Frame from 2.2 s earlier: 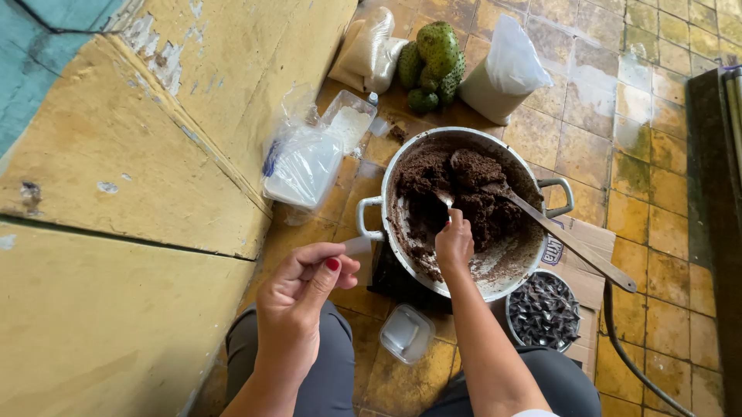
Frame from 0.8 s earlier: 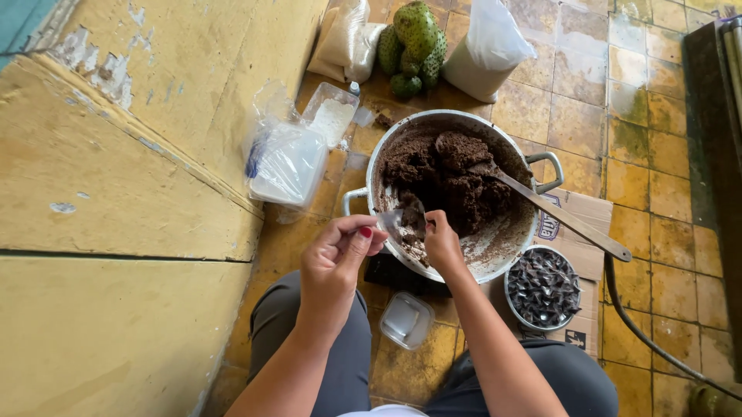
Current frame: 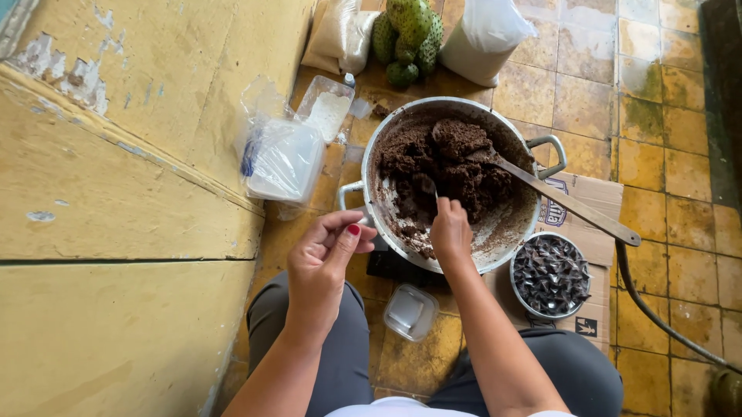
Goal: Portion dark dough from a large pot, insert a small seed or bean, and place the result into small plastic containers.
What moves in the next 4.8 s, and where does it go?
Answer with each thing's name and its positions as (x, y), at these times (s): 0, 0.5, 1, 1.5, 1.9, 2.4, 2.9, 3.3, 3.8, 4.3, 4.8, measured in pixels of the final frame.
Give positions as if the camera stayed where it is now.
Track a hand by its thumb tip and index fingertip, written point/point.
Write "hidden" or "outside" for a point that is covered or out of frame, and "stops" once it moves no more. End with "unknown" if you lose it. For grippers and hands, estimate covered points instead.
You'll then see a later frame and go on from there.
small metal spoon: (434, 191) (440, 183) (439, 194) (443, 202) (436, 184) (426, 192) (423, 203) (411, 206) (428, 213) (559, 199) (549, 254)
small clear plastic wrapper: (365, 218) (362, 216) (363, 219) (366, 220) (365, 219) (363, 218) (367, 221) (368, 223) (347, 185) (438, 185) (496, 213)
small portion of dark dough: hidden hidden hidden hidden hidden hidden hidden (400, 203) (403, 208) (512, 167) (495, 215)
left hand: (353, 228)/(360, 216) (353, 228)/(358, 216) (351, 229)/(359, 218) (356, 230)/(364, 219) (353, 228)/(361, 217) (350, 228)/(358, 217) (353, 229)/(361, 216) (357, 228)/(359, 206) (344, 207)/(352, 182) (428, 205)/(432, 170) (488, 246)/(489, 200)
right hand: (444, 218)/(439, 206) (455, 218)/(446, 198) (450, 227)/(446, 212) (450, 226)/(448, 218) (452, 195)/(457, 192) (434, 204)/(432, 195) (434, 208)/(429, 201) (420, 215)/(415, 208) (449, 217)/(443, 212) (605, 235)/(602, 217) (581, 310)/(584, 295)

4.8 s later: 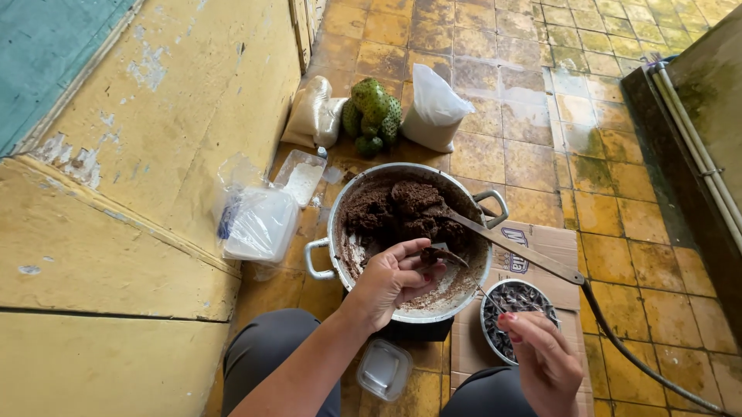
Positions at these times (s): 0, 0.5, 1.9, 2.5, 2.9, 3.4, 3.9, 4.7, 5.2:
small clear plastic wrapper: (434, 254) (430, 258) (417, 262) (418, 261) (422, 267) (422, 283) (430, 303) (426, 292) (432, 294)
small portion of dark dough: (430, 255) (424, 262) (423, 258) (420, 260) (424, 265) (426, 281) (433, 299) (431, 291) (433, 291)
left hand: (427, 283)/(429, 244) (414, 276)/(423, 245) (407, 279)/(417, 244) (409, 283)/(411, 239) (410, 281)/(410, 244) (409, 273)/(421, 269) (418, 293)/(425, 293) (416, 295)/(426, 281) (441, 308)/(443, 285)
right hand: (510, 335)/(508, 320) (502, 343)/(498, 331) (521, 343)/(509, 328) (498, 291)/(488, 282) (453, 281)/(442, 270) (440, 294)/(436, 281) (449, 312)/(438, 289) (451, 300)/(432, 282) (452, 303)/(452, 285)

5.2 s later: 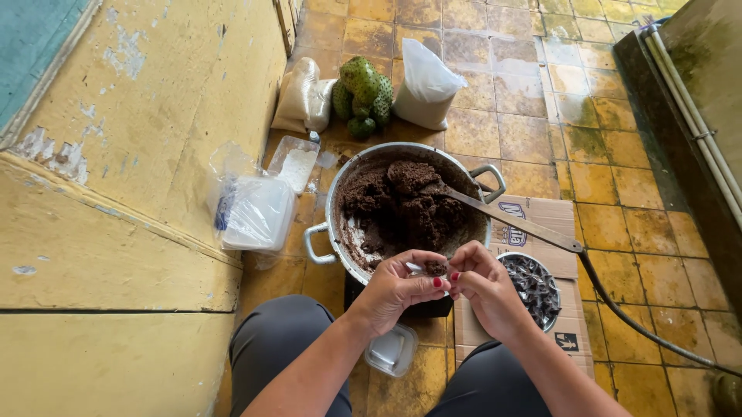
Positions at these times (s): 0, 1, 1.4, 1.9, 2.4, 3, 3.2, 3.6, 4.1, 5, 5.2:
small clear plastic wrapper: (434, 271) (442, 281) (445, 286) (447, 297) (442, 284) (438, 266) (437, 278) (438, 288) (435, 277) (435, 266) (436, 266)
small portion of dark dough: (435, 268) (434, 271) (446, 285) (448, 296) (442, 284) (438, 266) (438, 275) (439, 283) (435, 277) (435, 267) (436, 267)
left hand: (444, 284)/(444, 262) (432, 279)/(438, 259) (434, 289)/(446, 271) (436, 298)/(449, 279) (440, 290)/(448, 271) (420, 266)/(439, 253) (429, 271)/(441, 253) (432, 276)/(433, 276) (426, 266)/(431, 265) (427, 269)/(433, 258) (429, 270)/(434, 258)
right hand: (454, 279)/(453, 261) (458, 290)/(464, 284) (454, 296)/(448, 259) (461, 298)/(426, 254) (449, 283)/(446, 246) (450, 277)/(452, 262) (454, 277)/(450, 271) (452, 280)/(450, 283) (450, 284)/(454, 260) (446, 275)/(445, 264) (446, 277)/(443, 261)

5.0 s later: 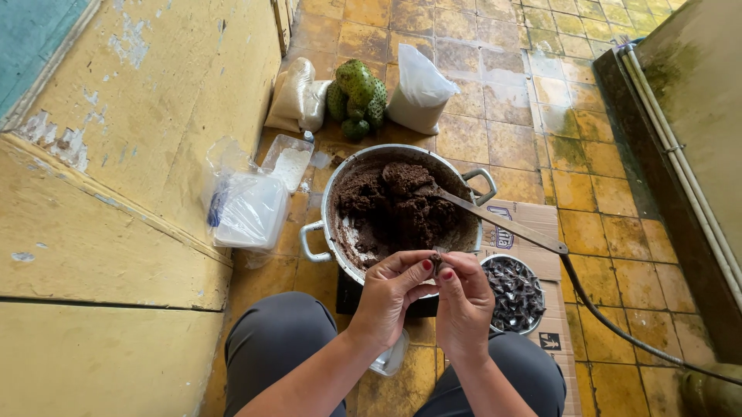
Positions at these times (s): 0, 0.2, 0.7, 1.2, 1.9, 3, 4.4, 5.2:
left hand: (428, 266)/(433, 255) (430, 267)/(435, 255) (434, 273)/(436, 258) (434, 273)/(437, 263) (422, 259)/(412, 248) (423, 263)/(423, 252) (425, 267)/(427, 262) (427, 267)/(431, 257)

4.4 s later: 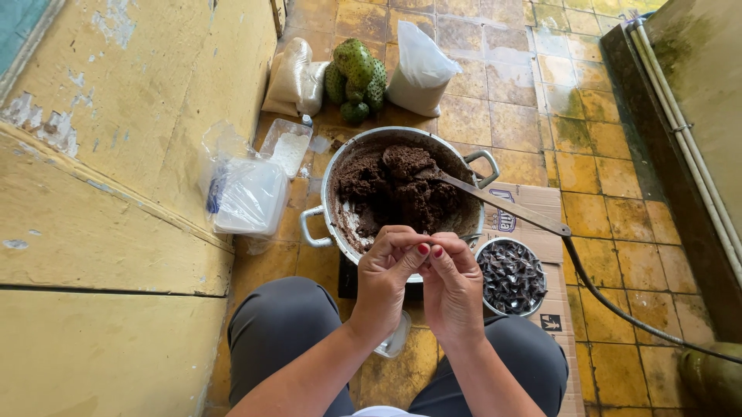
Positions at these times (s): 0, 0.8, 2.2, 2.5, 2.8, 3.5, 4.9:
small clear plastic wrapper: (430, 249) (433, 247) (436, 250) (435, 251) (434, 252) (433, 245) (538, 292)
small portion of dark dough: hidden (433, 247) hidden hidden hidden (433, 245) (538, 292)
right hand: (437, 251)/(434, 248) (443, 251)/(440, 246) (444, 255)/(443, 254) (441, 255)/(440, 255) (439, 256)/(439, 255) (445, 255)/(443, 244) (539, 292)/(543, 284)

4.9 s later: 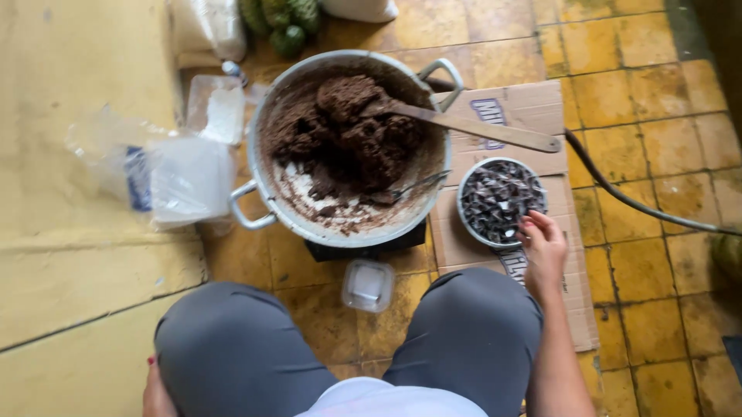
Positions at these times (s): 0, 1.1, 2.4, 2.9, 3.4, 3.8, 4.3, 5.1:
small clear plastic wrapper: hidden hidden hidden hidden hidden hidden (382, 280) (357, 274)
right hand: (526, 225)/(532, 213) (502, 216)/(502, 209) (462, 229)/(458, 224) (387, 279)/(398, 283) (382, 281)/(386, 272) (387, 278)/(392, 275) (390, 275)/(388, 277) (348, 259)/(366, 272)

